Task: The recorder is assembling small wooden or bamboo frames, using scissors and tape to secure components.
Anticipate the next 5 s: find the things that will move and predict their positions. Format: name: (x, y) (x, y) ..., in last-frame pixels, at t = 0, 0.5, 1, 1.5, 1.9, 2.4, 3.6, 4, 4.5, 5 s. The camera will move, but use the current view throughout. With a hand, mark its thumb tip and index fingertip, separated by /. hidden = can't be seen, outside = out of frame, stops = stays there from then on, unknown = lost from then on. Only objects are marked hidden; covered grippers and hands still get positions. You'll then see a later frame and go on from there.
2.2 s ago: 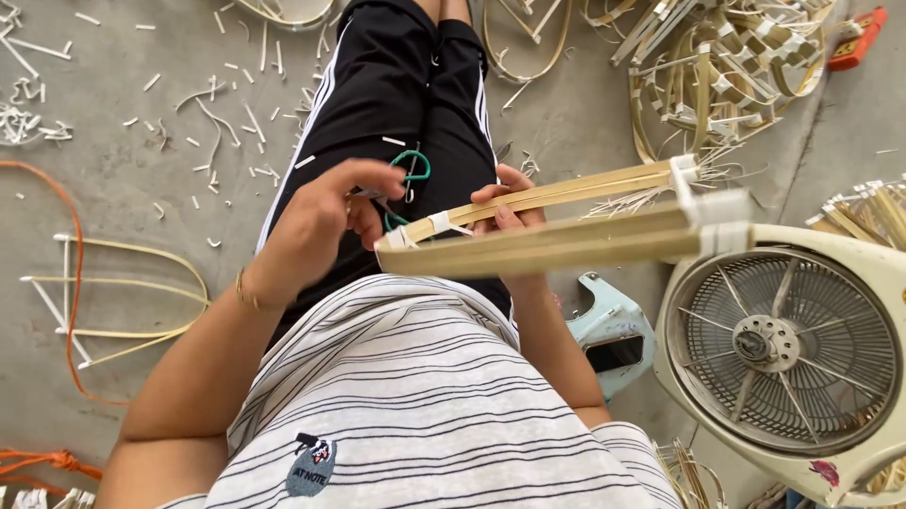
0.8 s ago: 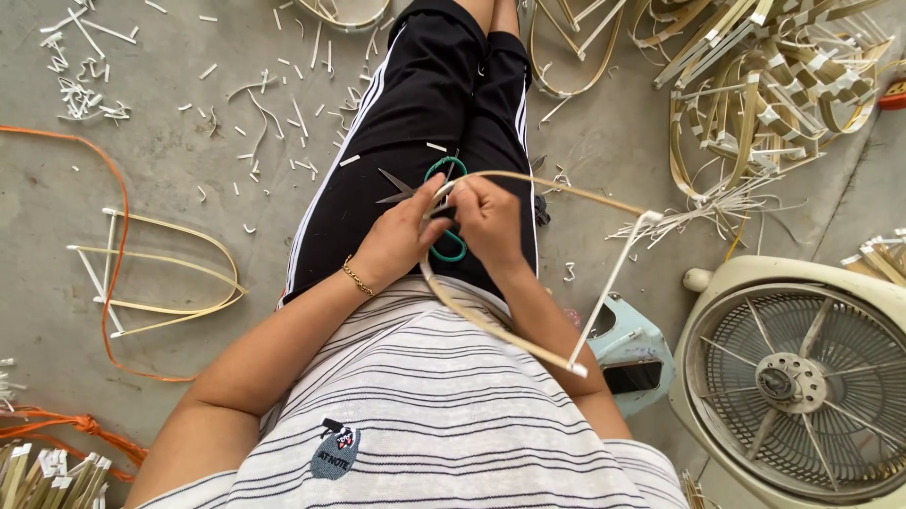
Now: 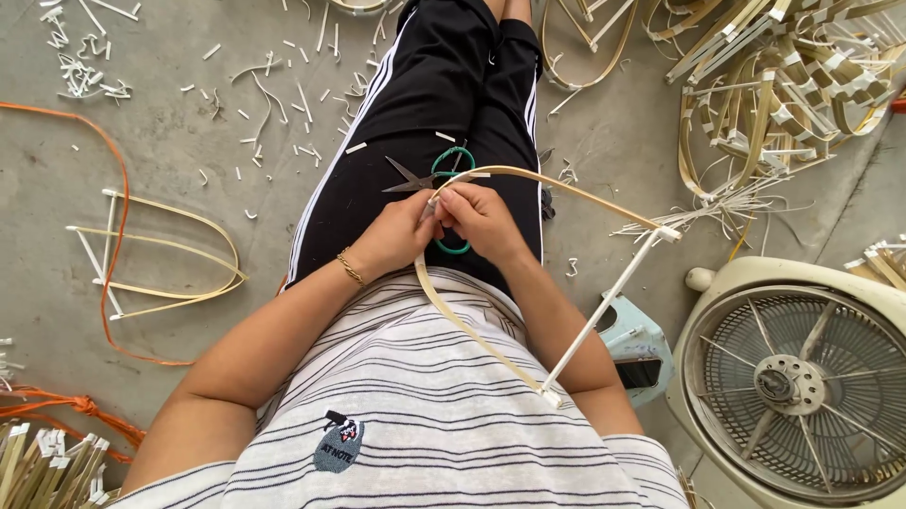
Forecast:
U-shaped bamboo frame with white crossbar: (531, 269) (531, 228) (502, 275) (500, 253) (331, 148) (403, 135) (474, 163) (456, 120) (450, 103) (424, 98)
green-handled scissors: (436, 191) (436, 191) (436, 191) (436, 191) (439, 194) (449, 199) (470, 181) (477, 168) (483, 146) (447, 220)
left hand: (438, 212)/(446, 202) (444, 131)/(464, 120) (445, 209)/(450, 202) (432, 183)/(439, 192) (391, 163)/(421, 150) (386, 166)/(405, 141) (399, 199)/(414, 184) (398, 193)/(414, 184) (403, 177)/(409, 195) (367, 154)/(373, 131)
right hand: (444, 194)/(442, 217) (469, 158)/(462, 149) (470, 181)/(461, 199) (460, 178)/(437, 184) (435, 228)/(430, 173) (463, 211)/(455, 169) (462, 192)/(477, 158) (477, 165)/(497, 121) (481, 154)/(493, 110) (457, 244)/(439, 189)

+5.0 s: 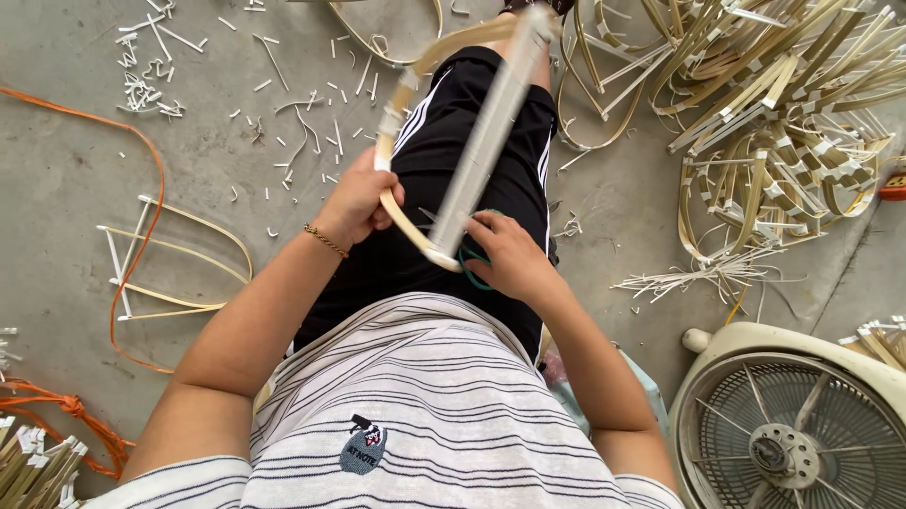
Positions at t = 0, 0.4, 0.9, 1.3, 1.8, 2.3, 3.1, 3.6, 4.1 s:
U-shaped bamboo frame with white crossbar: (453, 134) (479, 112) (475, 210) (327, 16) hidden hidden hidden hidden hidden
U-shaped bamboo frame with white crossbar: (606, 92) (606, 92) (606, 92) (606, 92) (619, 74) (629, 81) (558, 137) (555, 223) (559, 249)
green-handled scissors: (467, 243) (479, 214) stops
left hand: (395, 179)/(402, 159) (416, 178)/(406, 152) (393, 200)/(395, 171) (358, 107)/(308, 53) (445, 155)/(432, 126) (449, 150)/(436, 126) (454, 157)/(465, 133) (465, 174)/(468, 157) (474, 200)/(488, 196)
right hand: (470, 270)/(459, 216) (535, 191)/(531, 180) (526, 229)/(519, 227) (554, 196)/(555, 176) (565, 142)/(590, 124) (570, 186)/(571, 185) (582, 262)/(565, 241) (487, 257)/(463, 242) (421, 289)/(424, 278)

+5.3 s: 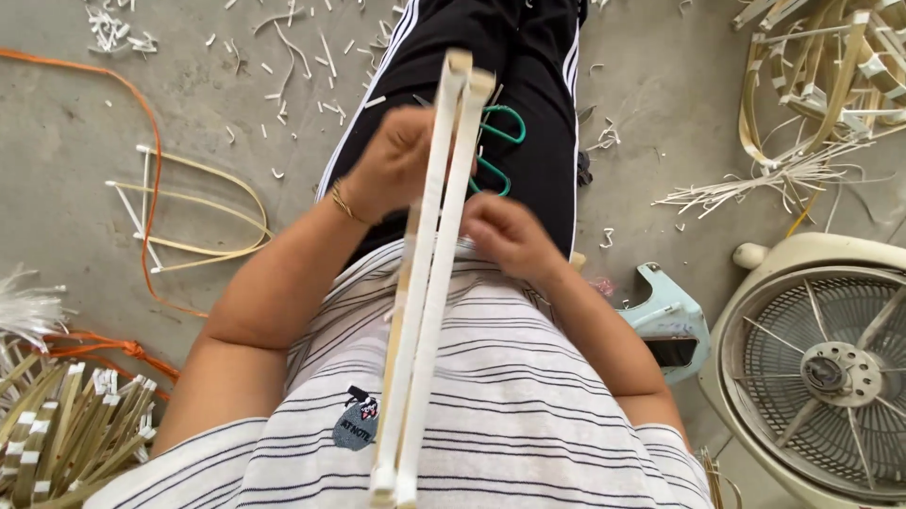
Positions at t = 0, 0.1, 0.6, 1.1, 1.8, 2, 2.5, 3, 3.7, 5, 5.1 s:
U-shaped bamboo frame with white crossbar: (429, 276) (414, 253) (398, 296) (494, 228) (608, 220) (610, 211) (581, 176) (490, 70) (199, 83) (305, 70) (306, 69)
green-handled scissors: (488, 144) (488, 144) (488, 144) (488, 144) (488, 144) (488, 144) (488, 144) (478, 152) (482, 162) (478, 182) (476, 182)
left hand: (439, 137)/(459, 166) (423, 115)/(446, 137) (426, 156)/(435, 173) (462, 111)/(461, 95) (472, 128)/(450, 148) (469, 129)/(454, 152) (449, 122)/(447, 148) (377, 63)/(390, 68) (372, 72)/(403, 90) (408, 88)/(436, 124) (409, 91)/(436, 127)
right hand: (469, 231)/(465, 238) (489, 215)/(476, 209) (416, 268)/(407, 264) (447, 199)/(441, 203) (441, 238)/(478, 215) (453, 206)/(473, 212) (506, 156)/(505, 184) (480, 207)/(475, 173) (491, 184)/(479, 133) (472, 190)/(483, 151) (472, 188)/(481, 152)

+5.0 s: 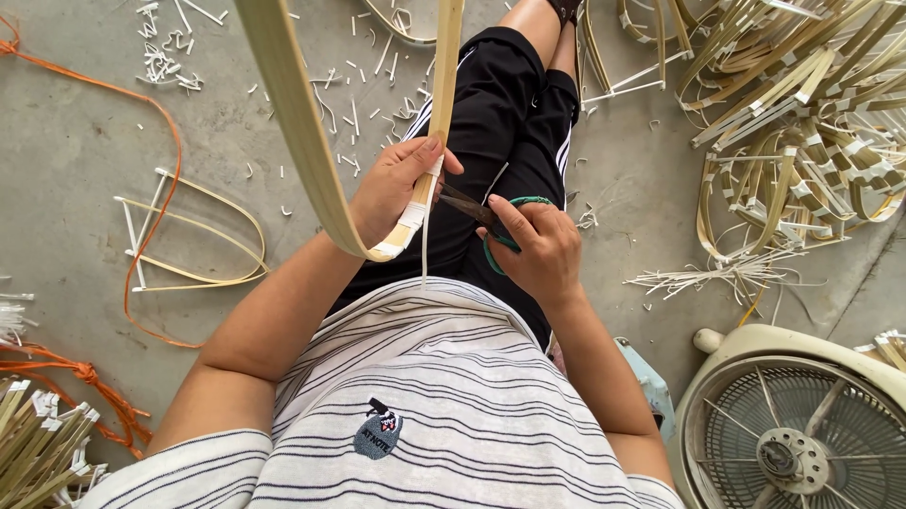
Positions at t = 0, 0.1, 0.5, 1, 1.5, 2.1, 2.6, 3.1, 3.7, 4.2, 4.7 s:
U-shaped bamboo frame with white crossbar: (354, 113) (355, 113) (358, 126) (394, 169) (357, 213) (381, 263) (293, 218) (334, 257) (397, 255) (499, 106) (483, 156)
green-handled scissors: (493, 221) (491, 221) (496, 229) (476, 269) (482, 251) (477, 267) (474, 263) (476, 252) (474, 277) (481, 220) (475, 212)
left hand: (436, 138)/(455, 170) (437, 141)/(455, 173) (435, 143)/(452, 174) (420, 128)/(437, 136) (416, 115)/(440, 141) (449, 157)/(458, 177) (404, 110)/(427, 135) (423, 129)/(440, 151) (431, 124)/(435, 125) (391, 92)/(407, 85) (397, 159)/(399, 145)
right hand: (478, 231)/(492, 198) (478, 230)/(491, 198) (480, 230)/(493, 200) (455, 289)/(462, 239) (461, 259)/(477, 222) (449, 271)/(461, 249) (440, 279)/(464, 237) (453, 258)/(469, 229) (445, 286)/(459, 246) (472, 254)/(491, 192) (540, 216)/(532, 189)

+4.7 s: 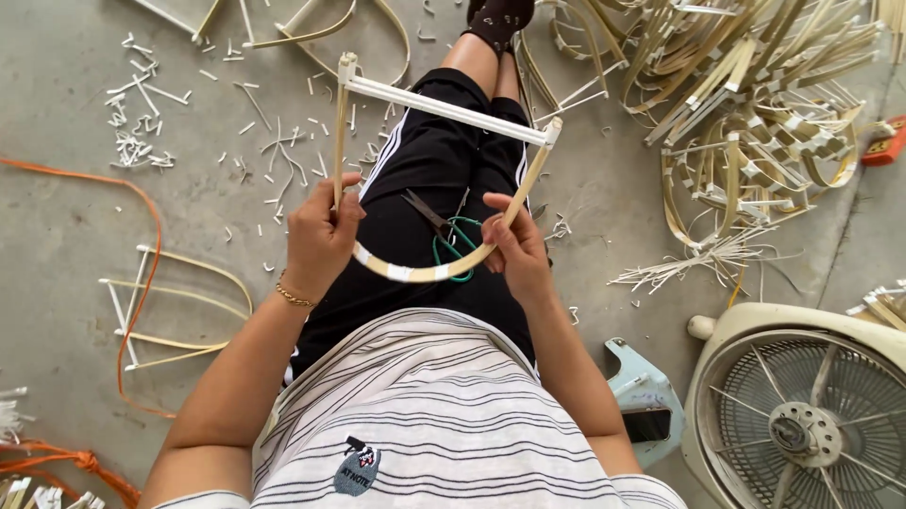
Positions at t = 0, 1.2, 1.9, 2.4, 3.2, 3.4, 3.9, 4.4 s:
U-shaped bamboo frame with white crossbar: (436, 177) (503, 170) (503, 212) (485, 206) (506, 181) (505, 148) (543, 217) (519, 193)
gray cloth with red trim: hidden (532, 238) (481, 211) (466, 208) (575, 148) (472, 233) (481, 219) (487, 187)
left hand: (354, 192)/(355, 179) (492, 227)/(498, 213) (467, 249)/(482, 226) (451, 245)/(466, 226) (450, 243)/(462, 232) (430, 205)/(440, 181) (453, 205)/(464, 195) (459, 237)/(470, 221)
right hand: (501, 225)/(489, 201) (533, 249)/(549, 233) (549, 125)/(559, 117) (509, 150)/(523, 141) (551, 137)/(563, 121) (470, 240)/(464, 201) (491, 201)/(478, 202) (487, 190)/(514, 163)

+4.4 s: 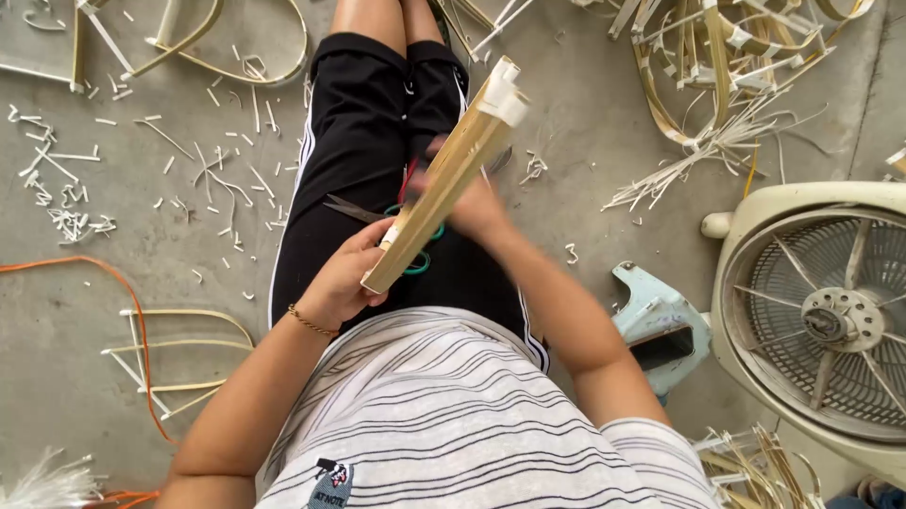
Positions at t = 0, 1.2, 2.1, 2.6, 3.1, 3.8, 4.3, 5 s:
gray cloth with red trim: (416, 178) (550, 265) (582, 227) (540, 198) (512, 211) (500, 171) (462, 207) (486, 201)
pink plastic bag: hidden (518, 264) (559, 216) (525, 184) (504, 188) (522, 128) (503, 123) (467, 163)
left hand: (393, 247)/(407, 220) (318, 136)/(307, 100) (332, 159)/(333, 132) (340, 164)/(337, 139) (461, 134)/(469, 114) (506, 155)/(493, 128) (497, 150)/(489, 137) (502, 182)/(495, 178)
right hand: (415, 182)/(437, 142) (555, 265)/(551, 260) (587, 225)/(584, 224) (541, 201)/(550, 194) (518, 204)/(513, 203) (507, 167)/(503, 163) (469, 193)/(466, 187) (490, 199)/(486, 189)

